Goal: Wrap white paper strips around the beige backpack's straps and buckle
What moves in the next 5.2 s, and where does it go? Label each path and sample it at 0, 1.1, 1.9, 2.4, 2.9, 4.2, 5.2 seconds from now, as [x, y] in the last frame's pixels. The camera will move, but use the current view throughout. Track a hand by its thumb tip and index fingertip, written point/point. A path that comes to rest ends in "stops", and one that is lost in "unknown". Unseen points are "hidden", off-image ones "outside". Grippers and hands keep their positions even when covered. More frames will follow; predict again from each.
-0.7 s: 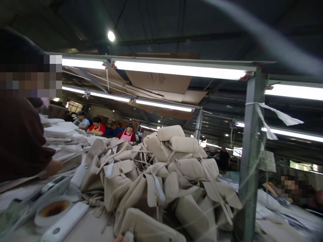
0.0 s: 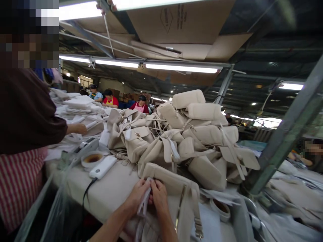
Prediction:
beige backpack: [169, 205] [166, 207] [164, 196] [164, 197] [166, 200] [166, 208] [162, 208]
white paper strip: [145, 196] [145, 192] [148, 186] stops
piece of clear tape: hidden hidden hidden hidden [274, 232] [154, 184] [153, 189]
left hand: [153, 178]/[151, 184] [152, 182]/[151, 187] [154, 187]/[148, 191] [154, 187]/[148, 190] [157, 186]/[151, 190] [153, 185]/[150, 192] [151, 180]/[148, 192]
right hand: [151, 178]/[149, 186] [146, 192]/[146, 184] [256, 210]/[247, 208] [257, 222]/[262, 234] [277, 235]/outside [153, 184]/[156, 190] [153, 190]/[156, 195]

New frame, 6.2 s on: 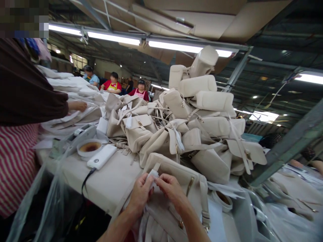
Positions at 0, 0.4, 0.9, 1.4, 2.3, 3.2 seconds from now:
beige backpack: [171, 205] [171, 203] [170, 198] [171, 199] [173, 197] [174, 198]
left hand: [153, 174]/[152, 185] [155, 175]/[152, 184] [150, 173]/[149, 180] [153, 174]/[152, 178] unknown
right hand: [154, 178]/[159, 186] [156, 182]/[159, 188] [150, 179]/[152, 183] [153, 179]/[153, 179] [152, 178]/[151, 175] [157, 174]/[150, 173]

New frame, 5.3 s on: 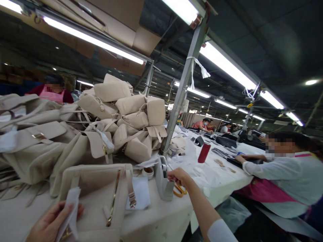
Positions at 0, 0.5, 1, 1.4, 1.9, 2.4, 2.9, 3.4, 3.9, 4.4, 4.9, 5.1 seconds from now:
beige backpack: hidden hidden [95, 206] [90, 220] [89, 217] [90, 214] [90, 215] [90, 214] [90, 213] [91, 214] [93, 213] [94, 212]
white paper strip: hidden hidden [70, 213] [60, 220] [58, 223] [46, 236] [50, 233] [51, 232] [46, 237] [52, 234] [63, 226] [64, 227]
piece of clear tape: hidden [166, 175] [174, 195] [130, 208] [72, 211] [62, 208] [67, 208] [70, 198] [63, 211] hidden hidden hidden
right hand: [166, 172]/[168, 176] [165, 172]/[166, 175] [174, 196]/[179, 200] [131, 206]/[137, 213] [71, 208]/[79, 211] [58, 206]/[71, 212] [69, 208]/[75, 212] [69, 201]/[80, 206] [60, 208]/[74, 213] [63, 210]/[75, 208] [67, 213]/[68, 209] [68, 206]/[66, 207]

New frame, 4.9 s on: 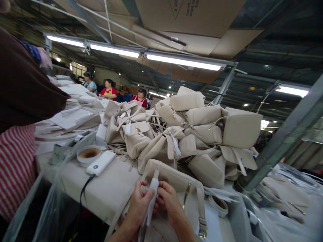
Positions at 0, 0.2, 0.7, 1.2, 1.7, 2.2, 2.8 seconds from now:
white paper strip: [152, 198] [152, 200] [150, 201] [151, 199] [154, 191] [152, 200] [148, 201]
left hand: [155, 186]/[147, 185] [156, 187]/[147, 183] [155, 194]/[147, 187] [155, 190]/[149, 193] [155, 200]/[154, 198] [150, 201]/[152, 207] [152, 204]/[152, 206]
right hand: [155, 191]/[154, 188] [157, 186]/[153, 185] [152, 180]/[153, 182] [154, 182]/[152, 179] [152, 186]/[154, 182] [154, 198]/[150, 191] [149, 209]/[146, 195]

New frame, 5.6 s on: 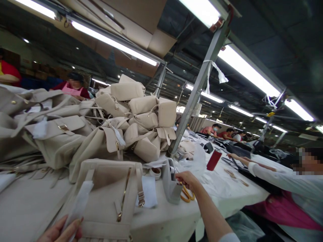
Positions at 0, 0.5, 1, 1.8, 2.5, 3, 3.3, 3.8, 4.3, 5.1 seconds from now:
beige backpack: hidden [110, 203] [106, 207] [108, 205] [108, 206] [107, 206] [107, 205] [106, 205] [106, 203] [108, 191]
white paper strip: hidden [84, 204] [80, 210] [81, 214] [77, 214] [78, 213] [79, 213] [78, 211] [77, 215] [81, 203]
right hand: [177, 175]/[180, 179] [171, 213]/[177, 224] [74, 235]/outside [80, 228]/[80, 241] [81, 226]/[78, 228] [82, 218]/[81, 219] [66, 229]/[71, 221] [69, 229]/[67, 224] [85, 209]/[79, 200] [144, 195]/[147, 186]

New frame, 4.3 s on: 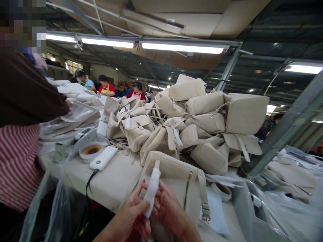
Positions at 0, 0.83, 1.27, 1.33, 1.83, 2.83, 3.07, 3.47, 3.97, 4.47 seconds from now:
beige backpack: [172, 194] [172, 184] [172, 177] [172, 177] [169, 175] [172, 192] stops
white paper strip: [152, 192] [153, 183] stops
white paper sheet: hidden [228, 176] [228, 176] [228, 176] [224, 178] [205, 229] [203, 223] [200, 221] [203, 219] [202, 218]
left hand: [151, 197]/[146, 183] [203, 184]/[198, 188] [207, 190]/[197, 190] [206, 191]/[197, 191] [202, 190]/[196, 191] [211, 192]/[199, 191] [208, 204]/[197, 191] [197, 213]/[195, 196] [191, 214]/[193, 196] [197, 192]/[193, 201]
right hand: [160, 191]/[152, 180] [210, 208]/[213, 199] [215, 191]/[209, 196] [225, 183]/[221, 191] [232, 176]/[230, 181] [209, 221]/[203, 211] [202, 210]/[197, 203] [202, 210]/[197, 202] [204, 208]/[196, 199] [205, 209]/[198, 198]

